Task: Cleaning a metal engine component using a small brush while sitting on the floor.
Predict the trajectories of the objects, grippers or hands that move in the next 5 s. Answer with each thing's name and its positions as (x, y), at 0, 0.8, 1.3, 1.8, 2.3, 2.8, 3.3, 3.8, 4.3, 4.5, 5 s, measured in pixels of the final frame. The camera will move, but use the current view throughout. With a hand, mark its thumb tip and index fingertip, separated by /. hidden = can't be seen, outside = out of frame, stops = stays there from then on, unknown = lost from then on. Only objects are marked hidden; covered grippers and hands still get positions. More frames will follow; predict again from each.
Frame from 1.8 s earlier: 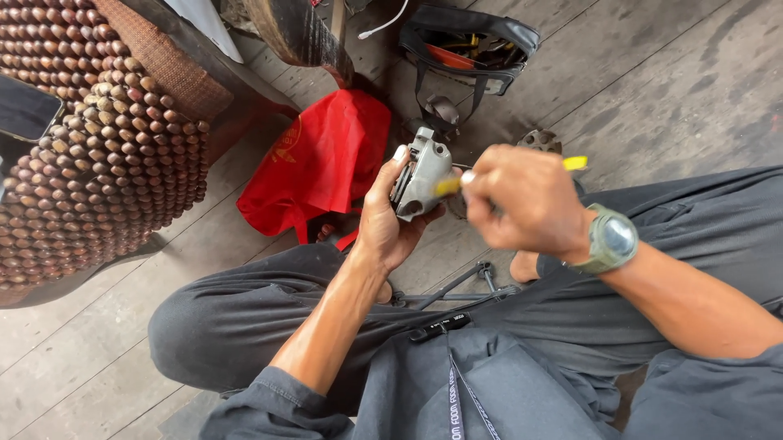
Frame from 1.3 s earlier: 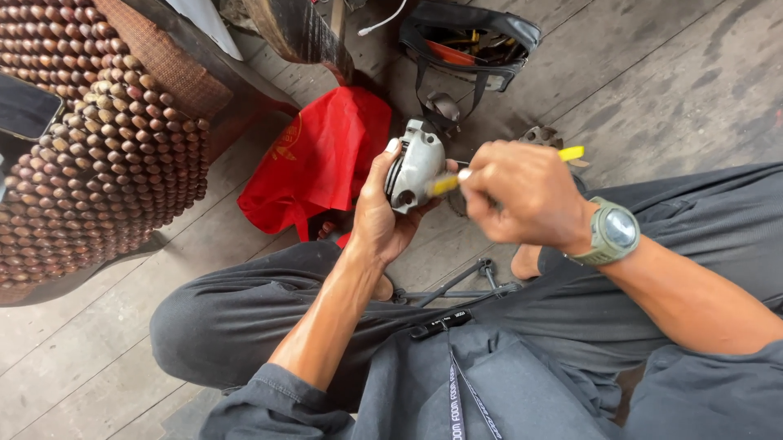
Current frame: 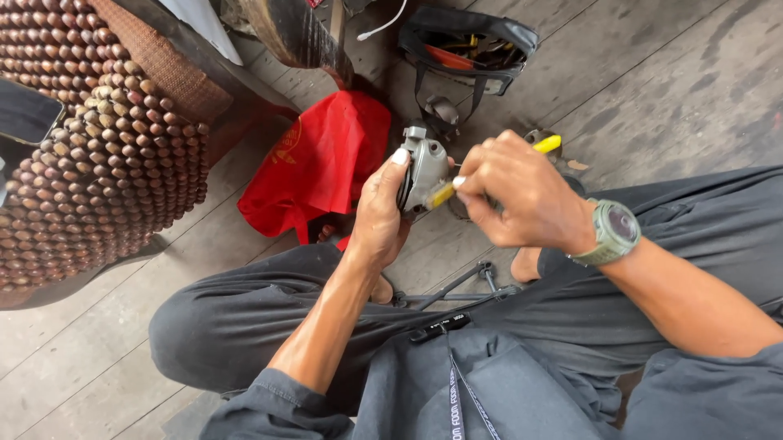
small yellow-handled brush: (493, 170) (502, 159) (511, 145) (510, 149) (510, 163) (508, 167) (513, 165) (509, 165) (508, 167) (511, 163) (516, 152)
left hand: (401, 154)/(432, 151) (398, 151)/(416, 160) (417, 178)/(420, 152) (415, 175)/(413, 144) (419, 180)/(420, 136) (413, 177)/(416, 139) (426, 182)/(420, 133) (426, 182)/(418, 136) (417, 178)/(415, 148) (411, 185)/(410, 146) (426, 172)/(399, 137)
right hand: (458, 189)/(470, 199) (468, 172)/(475, 181) (479, 160)/(488, 164) (476, 156)/(485, 169) (474, 176)/(486, 190) (471, 177)/(486, 190) (482, 172)/(492, 185) (480, 171)/(488, 184) (479, 173)/(485, 185) (480, 167)/(485, 177) (489, 154)/(495, 162)

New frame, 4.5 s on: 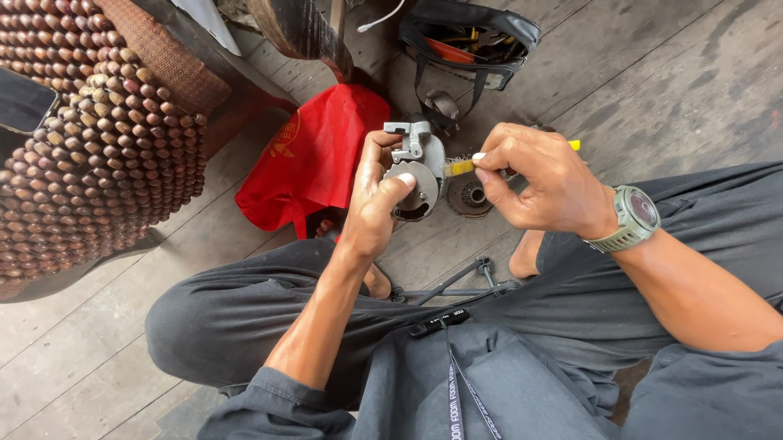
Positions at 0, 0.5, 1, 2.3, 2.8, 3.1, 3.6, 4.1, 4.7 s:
gray metal engine component with round disc: (416, 170) (423, 155) (428, 159) (455, 166) (452, 163) (450, 157) (448, 162) (457, 163) (444, 163)
small yellow-handled brush: (511, 158) (517, 147) (522, 147) (491, 148) (487, 148) (491, 150) (494, 157) (497, 158) (490, 165)
left hand: (410, 180)/(409, 141) (425, 166)/(398, 131) (431, 170)/(415, 140) (460, 183)/(420, 155) (490, 204)/(434, 143) (472, 183)/(418, 137) (469, 188)/(419, 133) (468, 197)/(448, 133) (465, 189)/(409, 141)
right hand: (480, 162)/(485, 172) (489, 148)/(495, 156) (489, 154)/(498, 163) (484, 139)/(485, 118) (477, 128)/(489, 118) (482, 126)/(491, 117) (466, 142)/(487, 120) (469, 146)/(490, 122) (464, 152)/(480, 130)

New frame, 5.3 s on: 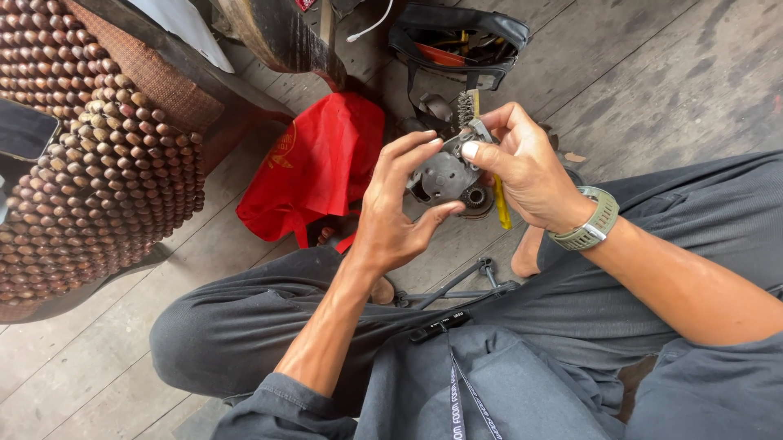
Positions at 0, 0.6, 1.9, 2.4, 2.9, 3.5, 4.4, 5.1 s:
gray metal engine component with round disc: (450, 167) (448, 168) (438, 168) (435, 170) (420, 152) (436, 153) (439, 158) (426, 154)
small yellow-handled brush: (489, 159) (489, 159) (485, 160) (485, 157) (497, 137) (496, 136) (492, 145) (503, 130)
left hand: (466, 205)/(439, 140) (469, 202)/(432, 139) (467, 192)/(406, 149) (466, 192)/(394, 157) (444, 177)/(380, 149) (449, 192)/(416, 129) (457, 198)/(417, 136) (435, 188)/(398, 142)
right hand: (462, 148)/(477, 125) (464, 149)/(478, 124) (471, 141)/(480, 127) (483, 137)/(484, 126) (498, 117)/(496, 108) (498, 115)/(493, 102) (490, 125)/(486, 116) (488, 138)/(497, 117)

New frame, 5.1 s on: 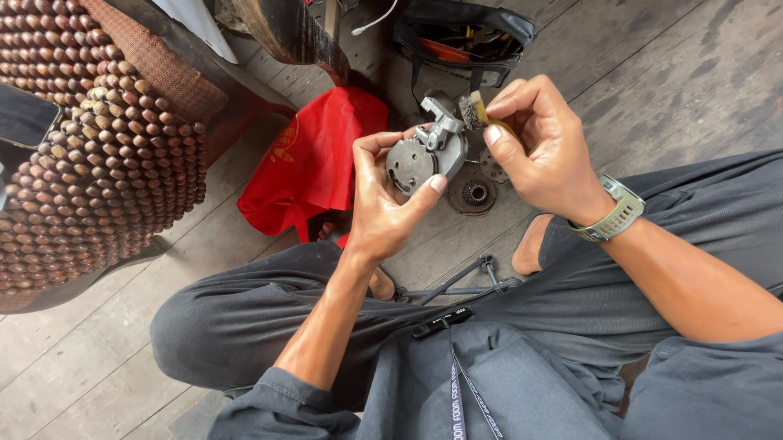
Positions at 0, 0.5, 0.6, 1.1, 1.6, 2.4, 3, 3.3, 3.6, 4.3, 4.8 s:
gray metal engine component with round disc: (428, 153) (416, 156) (415, 154) (422, 162) (423, 165) (416, 160) (412, 161) (407, 163) (407, 160) (409, 163) (403, 158)
small yellow-handled brush: (505, 130) (507, 143) (512, 130) (514, 154) (519, 154) (488, 181) (485, 188) stops
left hand: (437, 187)/(401, 140) (433, 188)/(395, 145) (432, 187)/(395, 144) (446, 193)/(421, 135) (430, 185)/(419, 138) (412, 170)/(408, 132) (412, 175)/(406, 120) (405, 155)/(409, 129) (406, 154)/(406, 124) (409, 159)/(410, 130) (400, 151)/(402, 121)
right hand: (491, 137)/(499, 116) (472, 157)/(475, 162) (476, 143)/(477, 142) (477, 162)/(483, 173) (477, 160)/(492, 178) (467, 173)/(477, 183) (460, 174)/(470, 184) stops

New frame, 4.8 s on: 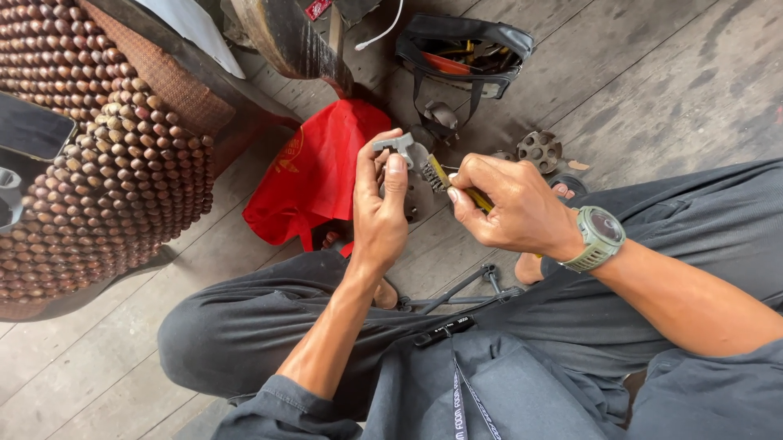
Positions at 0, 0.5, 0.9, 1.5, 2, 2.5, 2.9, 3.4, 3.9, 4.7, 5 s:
left hand: (399, 162)/(402, 133) (411, 172)/(411, 143) (394, 163)/(397, 136) (397, 163)/(397, 135) (412, 173)/(414, 148) (399, 167)/(400, 141) (415, 174)/(413, 146) (397, 165)/(398, 140) (413, 172)/(413, 146) (394, 164)/(398, 138) (397, 166)/(397, 138)

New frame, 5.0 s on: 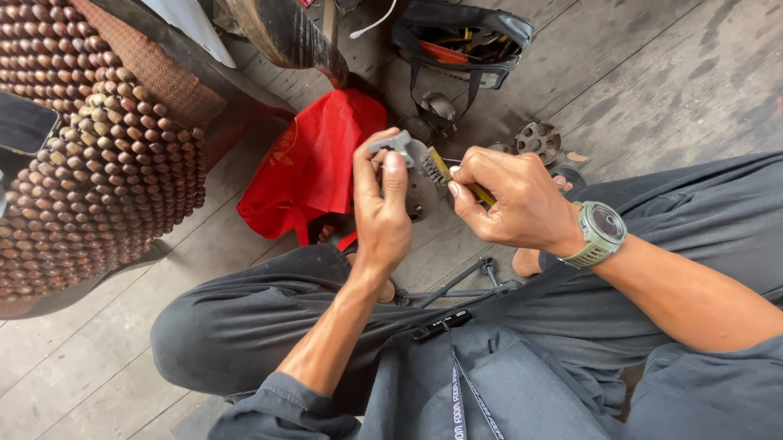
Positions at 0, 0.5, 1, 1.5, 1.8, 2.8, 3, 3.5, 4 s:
left hand: (396, 160)/(397, 131) (408, 170)/(411, 144) (398, 162)/(396, 133) (408, 167)/(409, 140) (405, 163)/(406, 137) (398, 156)/(397, 131) (411, 168)/(412, 145) (396, 155)/(396, 131) (408, 166)/(410, 143)
right hand: (459, 176)/(468, 191) (460, 176)/(465, 191) (460, 176)/(466, 188) (463, 174)/(469, 187) (459, 179)/(470, 198) (455, 179)/(472, 199) (460, 166)/(476, 189) (453, 181)/(475, 206) (457, 173)/(476, 198)

